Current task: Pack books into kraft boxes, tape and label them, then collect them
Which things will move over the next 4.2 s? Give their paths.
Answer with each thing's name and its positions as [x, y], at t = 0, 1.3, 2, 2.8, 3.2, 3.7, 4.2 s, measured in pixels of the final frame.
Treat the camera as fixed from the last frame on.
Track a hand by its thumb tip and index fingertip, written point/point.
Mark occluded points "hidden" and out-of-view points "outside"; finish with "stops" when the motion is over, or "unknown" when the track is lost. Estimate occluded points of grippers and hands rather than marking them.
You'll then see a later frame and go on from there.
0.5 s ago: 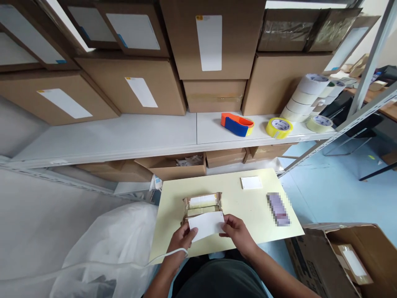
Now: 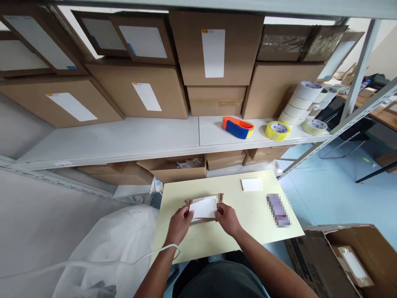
left hand: [191, 211]/[192, 214] [193, 208]/[194, 213] [195, 211]/[191, 203] [202, 224]/[207, 206] [198, 219]/[206, 205] [201, 221]/[202, 204] [198, 225]/[200, 206]
right hand: [217, 213]/[213, 212] [218, 207]/[215, 206] [215, 209]/[213, 204] [211, 218]/[206, 206] [199, 227]/[202, 204] [205, 222]/[203, 205] [207, 225]/[207, 206]

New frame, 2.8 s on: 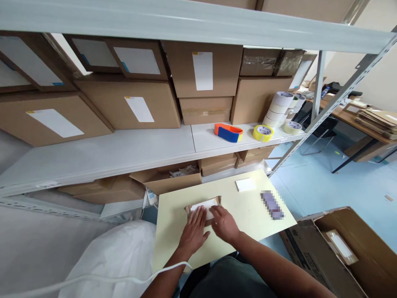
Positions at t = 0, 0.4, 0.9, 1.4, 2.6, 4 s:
taped kraft box: [204, 212] [204, 212] [204, 212] [204, 212] [280, 232] outside
white shipping label: [205, 209] [204, 206] [204, 206] [204, 211] [279, 230] outside
right hand: [214, 220]/[208, 209] [202, 231]/[202, 208] [207, 226]/[203, 209] [210, 228]/[208, 210] [296, 249]/[297, 234] outside

